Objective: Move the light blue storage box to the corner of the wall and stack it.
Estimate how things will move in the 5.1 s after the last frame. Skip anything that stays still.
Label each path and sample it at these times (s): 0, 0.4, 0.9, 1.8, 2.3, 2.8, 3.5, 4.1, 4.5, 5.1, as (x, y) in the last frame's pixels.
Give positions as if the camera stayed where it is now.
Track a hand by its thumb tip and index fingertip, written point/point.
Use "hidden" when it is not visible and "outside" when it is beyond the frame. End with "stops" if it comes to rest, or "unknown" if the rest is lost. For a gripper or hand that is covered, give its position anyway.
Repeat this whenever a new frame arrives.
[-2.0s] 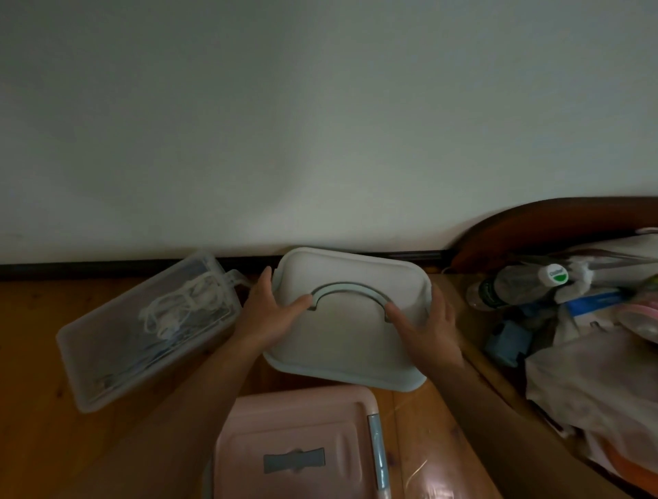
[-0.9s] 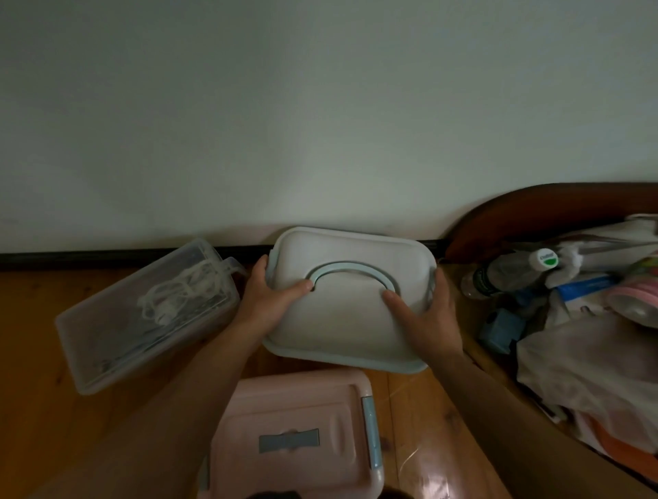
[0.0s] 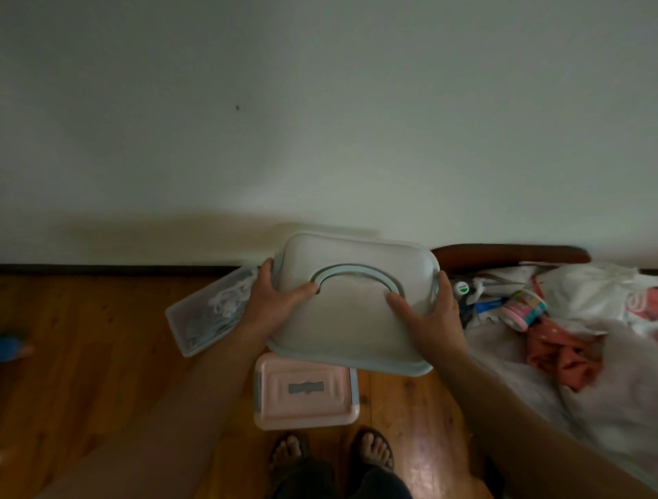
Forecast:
light blue storage box with white lid: (355, 302) (347, 292) (262, 276) hidden hidden hidden hidden hidden hidden hidden
left hand: (315, 282)/(269, 255) (285, 263)/(221, 230) (101, 214)/(24, 174) unknown
right hand: (389, 293)/(437, 268) (400, 273)/(465, 234) (366, 209)/(487, 138) unknown

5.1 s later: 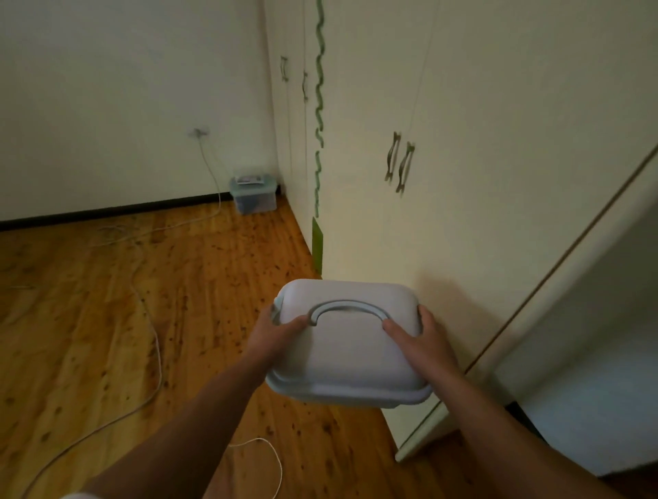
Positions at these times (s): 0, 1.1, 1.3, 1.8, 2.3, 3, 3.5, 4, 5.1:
light blue storage box with white lid: (347, 341) (283, 229) (269, 213) (247, 189) (248, 158) (241, 136) (229, 123) (231, 115) (230, 100)
left hand: (310, 316)/(275, 302) (254, 215)/(230, 217) (240, 201)/(218, 204) (221, 178)/(199, 183) (226, 149)/(207, 154) (221, 128)/(205, 134) (211, 113)/(197, 120) (214, 106)/(201, 113) (216, 93)/(207, 99)
right hand: (384, 318)/(416, 301) (303, 207)/(326, 201) (288, 192)/(310, 186) (263, 169)/(281, 165) (261, 141)/(277, 139) (251, 121)/(265, 121) (239, 108)/(254, 109) (239, 101)/(253, 103) (237, 90)/(251, 92)

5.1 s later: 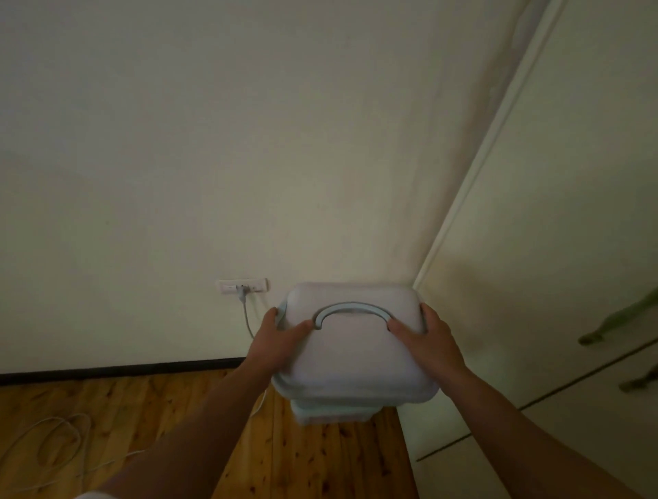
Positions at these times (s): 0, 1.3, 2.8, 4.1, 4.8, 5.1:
light blue storage box with white lid: (354, 343) (356, 321) (342, 336) stops
left hand: (313, 316)/(277, 305) (324, 315)/(308, 311) (317, 332)/(302, 326) (321, 299)/(306, 290) (350, 251)/(333, 242) (365, 240)/(348, 231)
right hand: (388, 318)/(419, 301) (377, 310)/(398, 298) (360, 329)/(380, 321) (368, 310)/(387, 299) (385, 268)/(395, 259) (394, 252)/(402, 241)

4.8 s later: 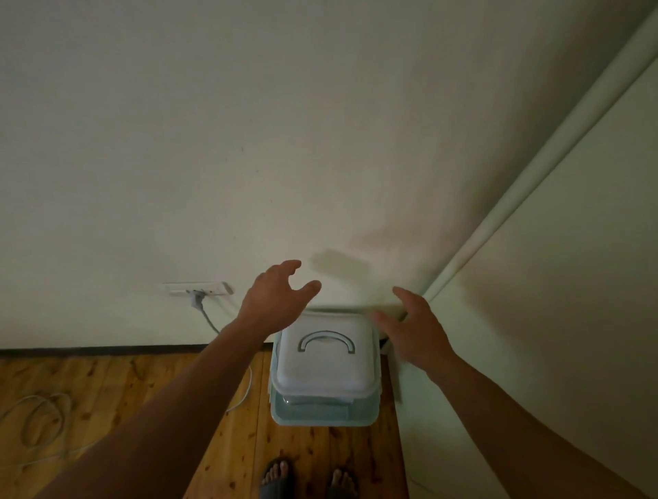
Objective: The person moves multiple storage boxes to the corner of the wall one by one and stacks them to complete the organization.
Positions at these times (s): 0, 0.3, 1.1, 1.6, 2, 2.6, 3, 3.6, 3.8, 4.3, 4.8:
left hand: (318, 278)/(297, 255) (336, 271)/(316, 246) (403, 301)/(393, 266) (521, 498)/(513, 414) outside unknown
right hand: (373, 305)/(394, 282) (386, 291)/(405, 264) (426, 306)/(470, 275) outside/(604, 474) outside unknown

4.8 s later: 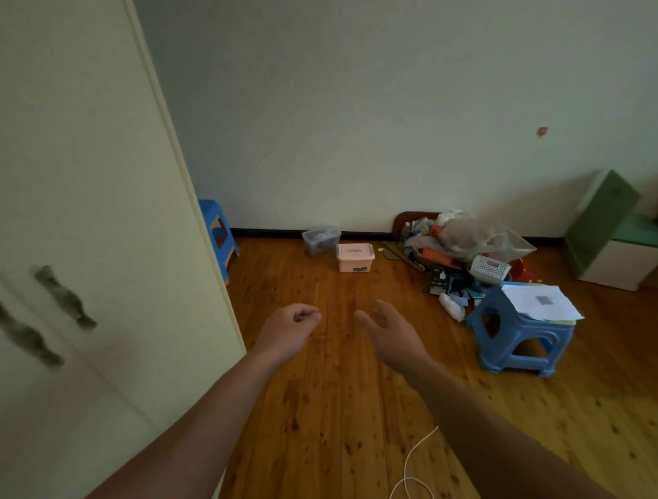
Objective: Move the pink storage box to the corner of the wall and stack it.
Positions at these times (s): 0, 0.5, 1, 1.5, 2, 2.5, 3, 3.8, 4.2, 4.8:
left hand: (320, 310)/(320, 308) (361, 247)/(359, 246) (363, 198)/(362, 199) (354, 176)/(353, 178) (374, 168)/(373, 169) (379, 163)/(380, 163) (364, 154)/(363, 156) (357, 177)/(357, 177) (353, 202)/(349, 201) (347, 234)/(340, 234)
right hand: (354, 309)/(373, 295) (388, 247)/(399, 242) (386, 197)/(397, 196) (375, 171)/(385, 172) (397, 159)/(405, 161) (397, 157)/(403, 158) (378, 148)/(383, 150) (373, 170)/(377, 173) (373, 197)/(378, 201) (368, 225)/(374, 231)

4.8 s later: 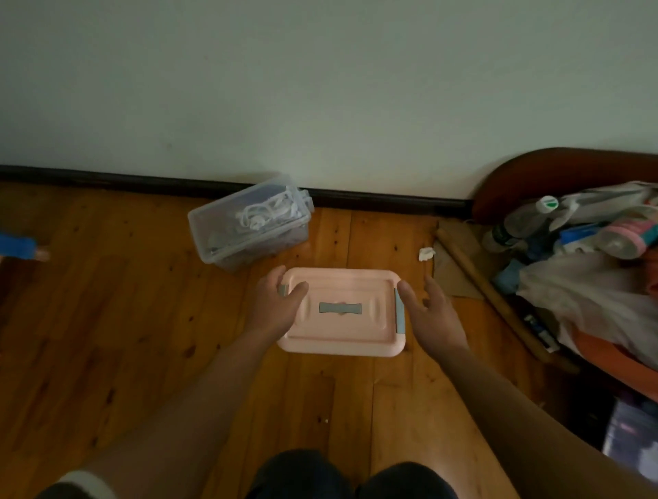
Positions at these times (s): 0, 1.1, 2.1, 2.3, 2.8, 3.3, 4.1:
pink storage box: (341, 311) (341, 312) (342, 307) (343, 298) (337, 258) (238, 2) hidden
left hand: (305, 280)/(285, 263) (312, 298)/(276, 283) (304, 287)/(256, 268) (296, 275)/(247, 254) (244, 204)/(174, 183) unknown
right hand: (397, 278)/(422, 268) (366, 306)/(402, 286) (375, 299)/(424, 271) (384, 288)/(441, 254) (410, 219)/(506, 171) unknown

